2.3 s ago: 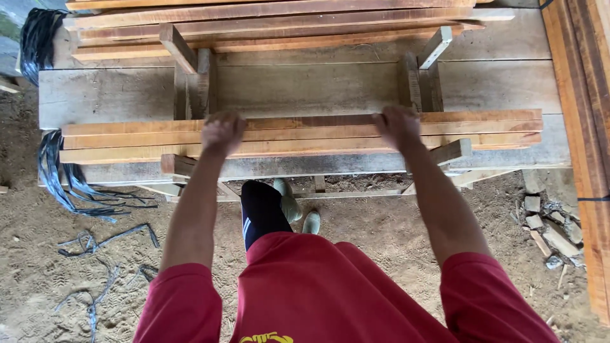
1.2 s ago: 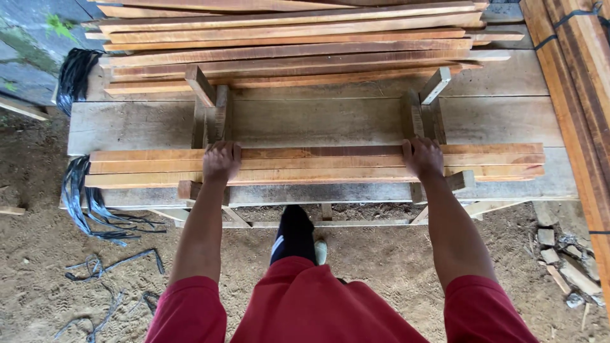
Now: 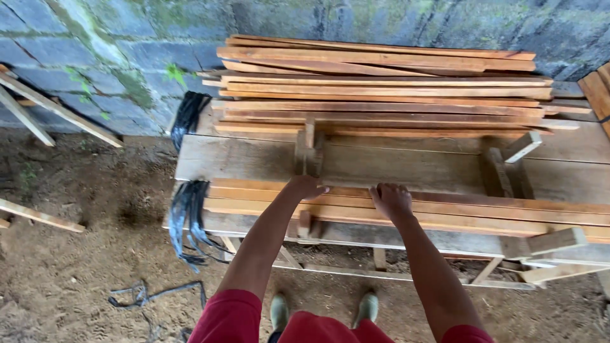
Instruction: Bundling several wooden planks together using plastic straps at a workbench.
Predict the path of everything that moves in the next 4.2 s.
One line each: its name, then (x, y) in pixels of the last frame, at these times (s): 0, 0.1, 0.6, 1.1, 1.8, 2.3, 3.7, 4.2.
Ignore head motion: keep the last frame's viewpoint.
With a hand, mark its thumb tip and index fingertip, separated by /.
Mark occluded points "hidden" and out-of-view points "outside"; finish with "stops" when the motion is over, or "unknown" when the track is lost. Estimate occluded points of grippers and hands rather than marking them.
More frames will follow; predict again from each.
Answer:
bundle of wooden planks: (405, 209) (400, 208) (391, 204) stops
black plastic strap: hidden hidden hidden hidden hidden hidden (175, 209) (152, 200)
left hand: (326, 189)/(317, 186) (305, 184)/(296, 185) (270, 189)/(260, 169) (269, 190)/(262, 174) (268, 192)/(260, 173) (267, 191)/(260, 172) (182, 198)/(182, 199) (167, 174)/(169, 179)
right hand: (372, 188)/(381, 199) (355, 187)/(366, 195) (328, 183)/(340, 189) (327, 183)/(340, 191) (317, 183)/(334, 193) (303, 181)/(320, 186) stops

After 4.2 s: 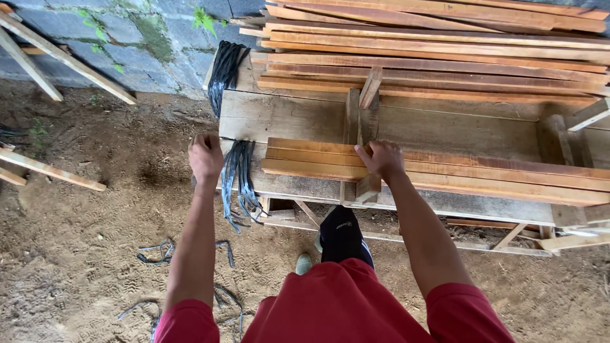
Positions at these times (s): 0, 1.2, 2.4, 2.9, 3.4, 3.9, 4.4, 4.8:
black plastic strap: (200, 167) (326, 142) (369, 174) (366, 182) (338, 183) (352, 181) (349, 152) (351, 145)
left hand: (215, 138)/(215, 144) (335, 154)/(335, 149) (326, 179)/(320, 173) (331, 189)/(333, 184) (332, 200)/(342, 193) (335, 194)/(342, 188) (356, 127)/(361, 133) (357, 107)/(357, 121)
right hand: (356, 150)/(372, 155) (333, 119)/(323, 118) (343, 142)/(344, 149) (342, 148)/(342, 149) (345, 148)/(342, 149) (347, 151)/(342, 159) (357, 132)/(346, 125) (355, 117)/(349, 113)

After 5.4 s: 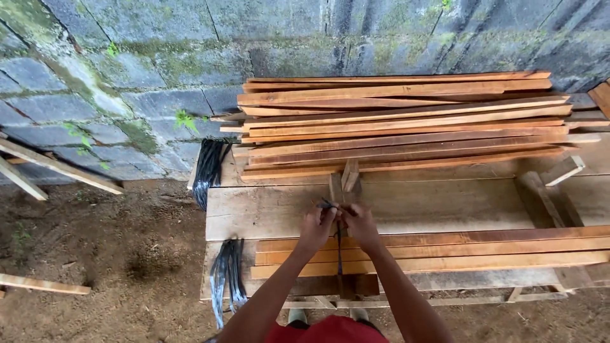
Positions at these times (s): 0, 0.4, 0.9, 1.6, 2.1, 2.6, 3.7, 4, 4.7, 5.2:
black plastic strap: (339, 238) (340, 244) (346, 244) (339, 258) (338, 256) (339, 256) (333, 254) (333, 250) (331, 246) (329, 255)
left hand: (334, 209)/(338, 206) (341, 210)/(342, 213) (357, 233)/(353, 219) (338, 231)/(341, 239) (337, 221)/(337, 221) (335, 233)/(337, 237) (324, 227)/(327, 235) (319, 229)/(320, 236) (304, 244)/(302, 252) (308, 234)/(311, 234)
right hand: (340, 209)/(337, 209) (344, 230)/(339, 232) (342, 203)/(345, 210) (352, 237)/(346, 238) (344, 229)/(338, 228) (344, 233)/(332, 228) (347, 230)/(338, 225) (345, 227)/(341, 223) (348, 207)/(349, 210) (324, 247)/(321, 237)

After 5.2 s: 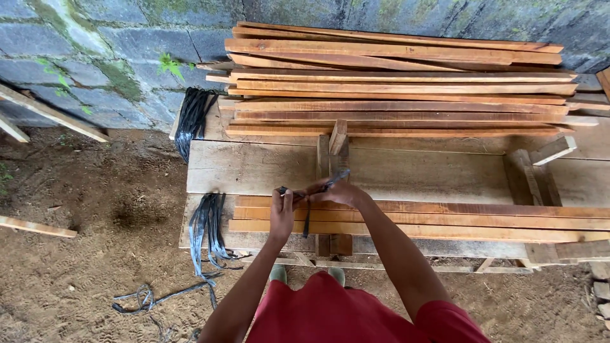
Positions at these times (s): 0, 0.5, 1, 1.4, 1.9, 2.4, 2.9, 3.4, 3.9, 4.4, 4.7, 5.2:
left hand: (288, 189)/(292, 190) (305, 195)/(304, 194) (310, 194)/(306, 197) (301, 190)/(302, 189) (310, 194)/(314, 203) (298, 195)/(301, 209) (301, 194)/(305, 209) (308, 198)/(315, 207) (312, 221)/(312, 203) (313, 200)/(306, 203) (307, 183)/(304, 198) (298, 193)/(307, 198)
right hand: (303, 203)/(302, 194) (316, 204)/(304, 188) (317, 203)/(312, 192) (319, 189)/(318, 186) (323, 170)/(318, 176) (315, 164)/(315, 173) (299, 174)/(303, 178) (295, 171)/(300, 179) (304, 181)/(304, 183) (318, 171)/(311, 178) (322, 170)/(315, 175) (336, 168)/(332, 173)

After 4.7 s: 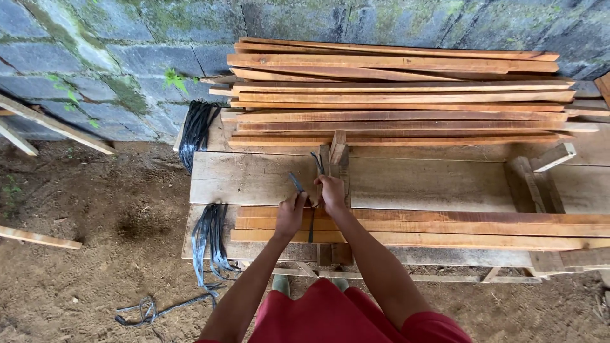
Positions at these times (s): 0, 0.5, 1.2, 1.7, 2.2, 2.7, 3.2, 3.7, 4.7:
left hand: (307, 191)/(304, 205) (299, 201)/(307, 206) (307, 202)/(311, 214) (315, 203)/(318, 211) (304, 209)/(310, 216) (299, 202)/(304, 213) (301, 203)/(308, 214) (307, 205)/(312, 218) (308, 200)/(311, 214)
right hand: (323, 177)/(316, 182) (337, 175)/(333, 180) (300, 183)/(305, 188) (304, 175)/(309, 184) (312, 172)/(304, 182) (324, 179)/(325, 186) (295, 186)/(299, 195) (296, 194)/(301, 194) (294, 185)/(300, 189)

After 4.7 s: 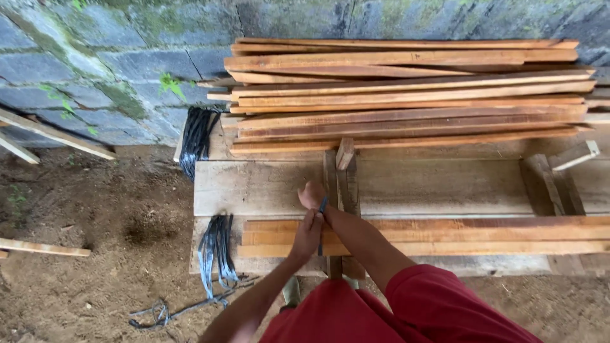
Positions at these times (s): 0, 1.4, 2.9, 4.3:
bundle of wooden planks: (437, 237) (449, 249) stops
left hand: (319, 212)/(322, 226) (314, 213)/(315, 209) (328, 218)/(322, 213) (324, 223)/(311, 219)
right hand: (301, 190)/(307, 194) (329, 234)/(329, 235) (306, 189)/(303, 183) (329, 226)/(326, 222)

